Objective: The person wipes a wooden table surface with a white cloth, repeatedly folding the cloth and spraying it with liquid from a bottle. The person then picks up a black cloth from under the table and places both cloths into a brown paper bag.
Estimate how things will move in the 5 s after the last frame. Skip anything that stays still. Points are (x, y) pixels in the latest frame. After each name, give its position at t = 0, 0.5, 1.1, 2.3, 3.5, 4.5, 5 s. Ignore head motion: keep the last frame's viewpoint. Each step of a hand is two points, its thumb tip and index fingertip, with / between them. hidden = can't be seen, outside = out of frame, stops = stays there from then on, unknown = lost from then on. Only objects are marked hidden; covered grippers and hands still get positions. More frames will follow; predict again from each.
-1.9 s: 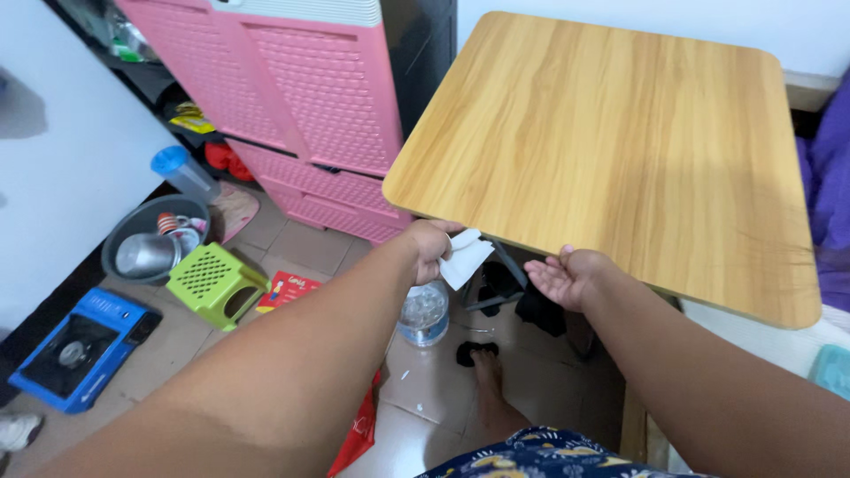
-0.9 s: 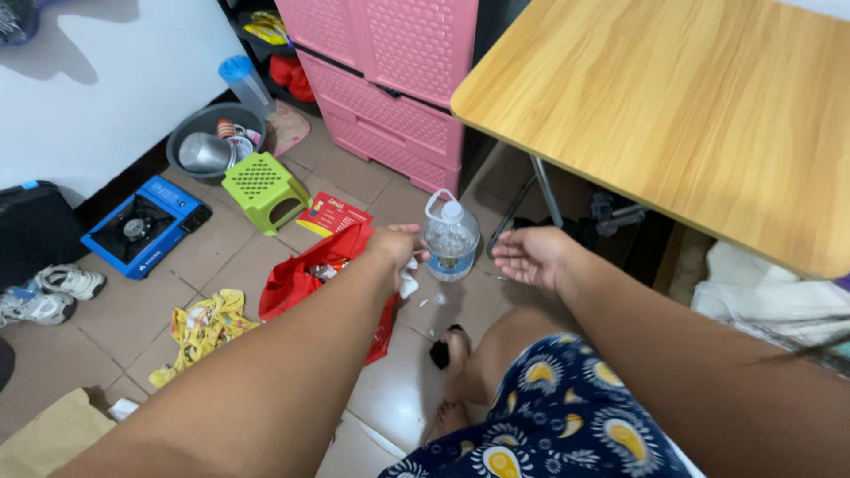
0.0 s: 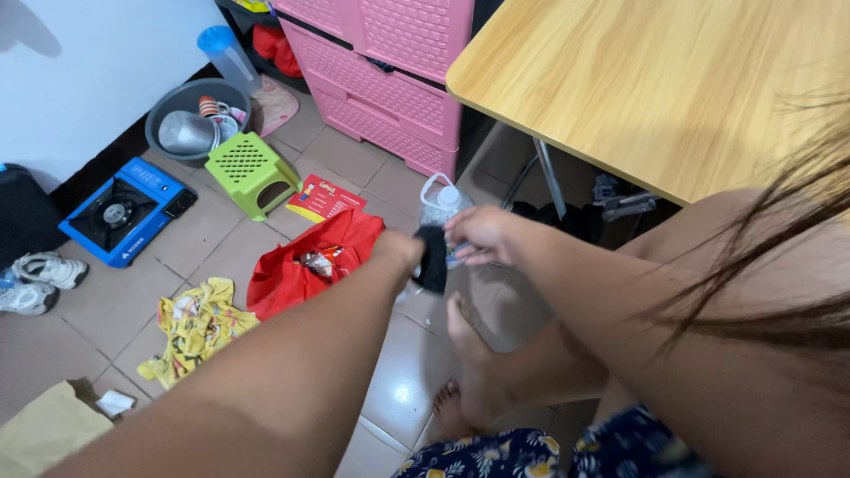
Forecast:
white cloth: hidden hidden (477, 234) (418, 244) (385, 242) (324, 326) (270, 342)
small black sock: (430, 259) (482, 214) (501, 213) hidden hidden hidden hidden
black cloth: (580, 223) (577, 211) (572, 235) (476, 238) (346, 290) (302, 351) (217, 350)
left hand: (419, 245)/(413, 253) (469, 212)/(471, 209) (494, 208)/(492, 201) (468, 219)/(481, 217) (401, 258)/(417, 244) (380, 287)/(393, 266) (317, 292)/(325, 274)
right hand: (453, 243)/(449, 234) (557, 240)/(599, 206) (552, 217)/(586, 201) (482, 196)/(469, 186) (412, 212)/(391, 198) (396, 221)/(373, 208) (406, 245)/(404, 194)

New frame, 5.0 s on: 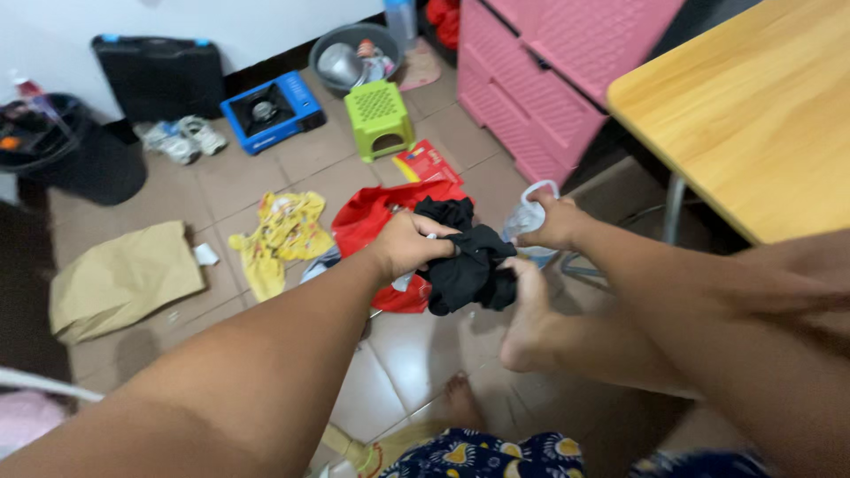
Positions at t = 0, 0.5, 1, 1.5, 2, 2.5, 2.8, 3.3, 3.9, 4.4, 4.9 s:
white cloth: (402, 280) (419, 275) (470, 242) (444, 173) (358, 148) (231, 194) (193, 156) (89, 142) (21, 194) outside outside
black cloth: (465, 263) (476, 260) (521, 217) (484, 150) (394, 115) (300, 102) (268, 94) (194, 76) (71, 87) outside outside
small black sock: (502, 287) (520, 245) hidden hidden hidden hidden hidden hidden hidden hidden hidden
left hand: (455, 253)/(462, 241) (463, 242)/(470, 232) (513, 207)/(516, 200) (474, 141)/(482, 130) (365, 97)/(365, 85) (179, 131)/(195, 138) (154, 146)/(137, 127) (89, 154)/(76, 141) outside/(1, 188) outside outside
right hand: (520, 242)/(531, 197) (508, 259)/(511, 238) (538, 160)/(511, 170) (488, 143)/(472, 118) (398, 104)/(389, 95) (311, 87)/(302, 84) (278, 76)/(273, 79) (202, 57)/(201, 60) (66, 61)/(69, 68) outside outside

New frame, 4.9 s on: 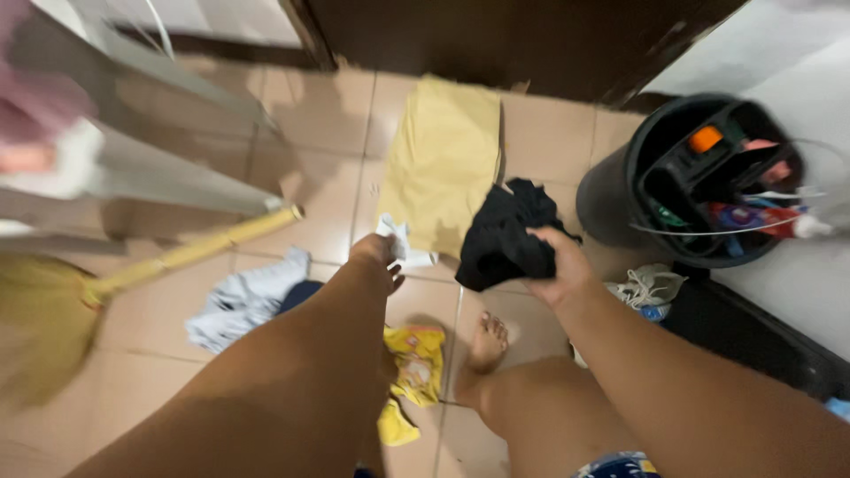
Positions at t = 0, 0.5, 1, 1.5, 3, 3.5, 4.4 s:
white cloth: (393, 239) (392, 209) (410, 139) (391, 104) hidden hidden hidden
black cloth: (509, 236) (467, 148) (494, 153) (468, 205) (407, 209) (435, 195) (453, 132)
brown paper bag: (442, 166) (442, 166) (407, 114) (318, 118) (348, 117) (357, 119) (348, 123)
left hand: (393, 238)/(393, 242) (387, 211)/(389, 219) (404, 143)/(413, 143) (384, 104)/(392, 99) (367, 146)/(341, 90) (310, 162)/(317, 163) (395, 87)/(404, 84)
right hand: (534, 235)/(523, 228) (492, 144)/(482, 138) (514, 151)/(509, 142) (467, 195)/(455, 189) (438, 179)/(429, 171) (463, 173)/(452, 168) (454, 127)/(430, 108)

